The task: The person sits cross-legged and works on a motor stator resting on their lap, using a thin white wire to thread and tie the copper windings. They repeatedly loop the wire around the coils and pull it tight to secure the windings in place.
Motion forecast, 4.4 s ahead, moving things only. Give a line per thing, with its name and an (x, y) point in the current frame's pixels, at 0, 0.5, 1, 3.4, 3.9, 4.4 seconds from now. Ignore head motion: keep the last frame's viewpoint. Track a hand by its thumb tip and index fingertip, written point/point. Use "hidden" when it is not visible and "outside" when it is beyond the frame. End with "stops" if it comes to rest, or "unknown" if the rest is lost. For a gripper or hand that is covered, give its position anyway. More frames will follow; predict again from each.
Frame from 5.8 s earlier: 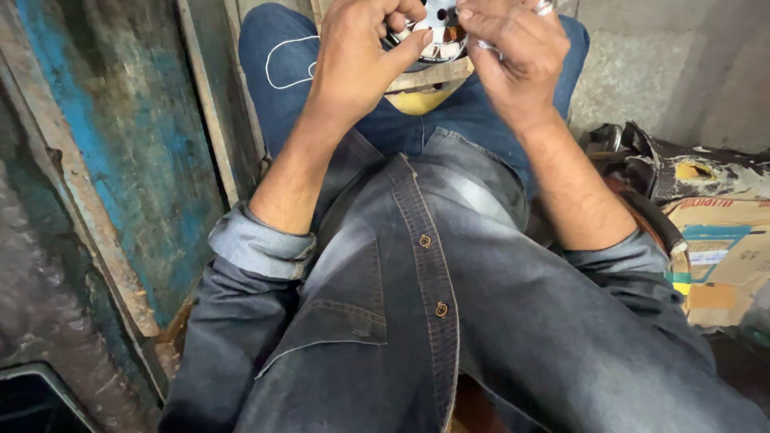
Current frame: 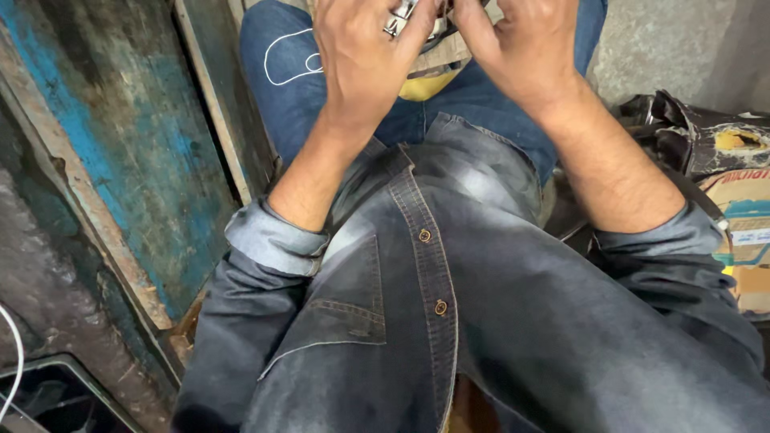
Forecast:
thin white wire: hidden (507, 14) (461, 22) hidden hidden hidden

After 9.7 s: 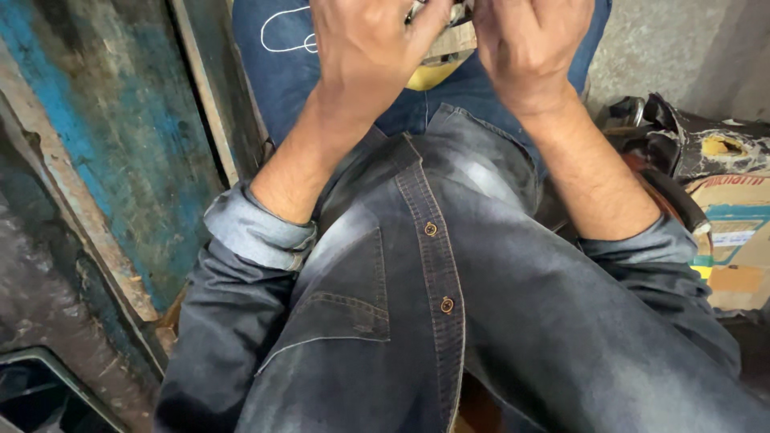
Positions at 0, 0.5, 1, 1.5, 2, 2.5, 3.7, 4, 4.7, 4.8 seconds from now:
thin white wire: hidden hidden (472, 10) (472, 3) outside outside (464, 10) outside outside outside

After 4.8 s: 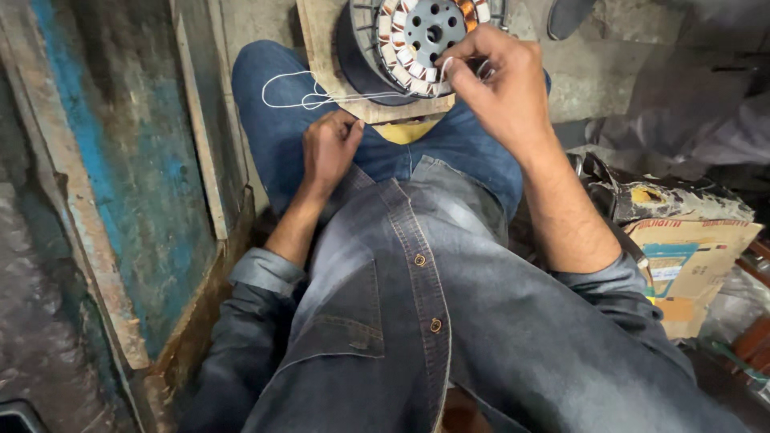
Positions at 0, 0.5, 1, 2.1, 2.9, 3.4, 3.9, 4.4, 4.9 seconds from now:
thin white wire: (448, 65) (449, 46) (450, 66) (448, 72) (444, 91) (449, 89) (450, 86) (462, 68) (445, 70)
left hand: (369, 111)/(360, 114) (371, 112)/(360, 115) (372, 113)/(361, 114) (434, 62)/(425, 53) (429, 68)/(415, 76) (431, 91)/(416, 105) (434, 87)/(417, 115) (421, 98)/(412, 130) (336, 127)/(335, 142)
right hand: (453, 63)/(452, 61) (455, 49)/(451, 47) (457, 65)/(452, 59) (453, 69)/(459, 71) (446, 78)/(457, 91) (450, 82)/(460, 85) (451, 83)/(463, 87) (469, 61)/(478, 67) (454, 60)/(468, 71)

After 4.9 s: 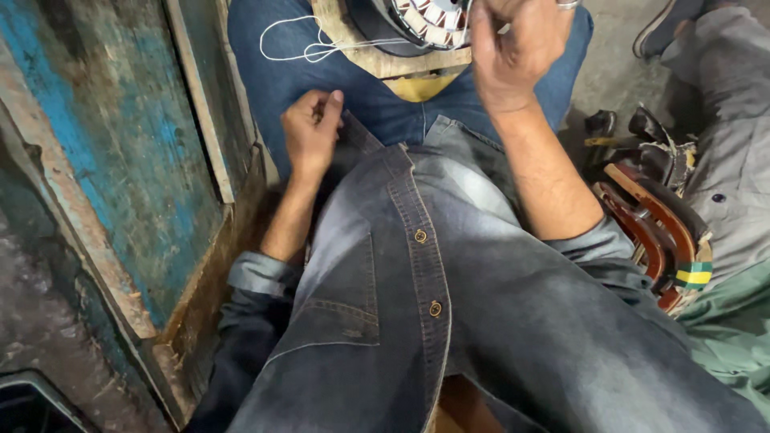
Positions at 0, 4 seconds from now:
left hand: (343, 80)/(343, 97) (432, 46)/(423, 63)

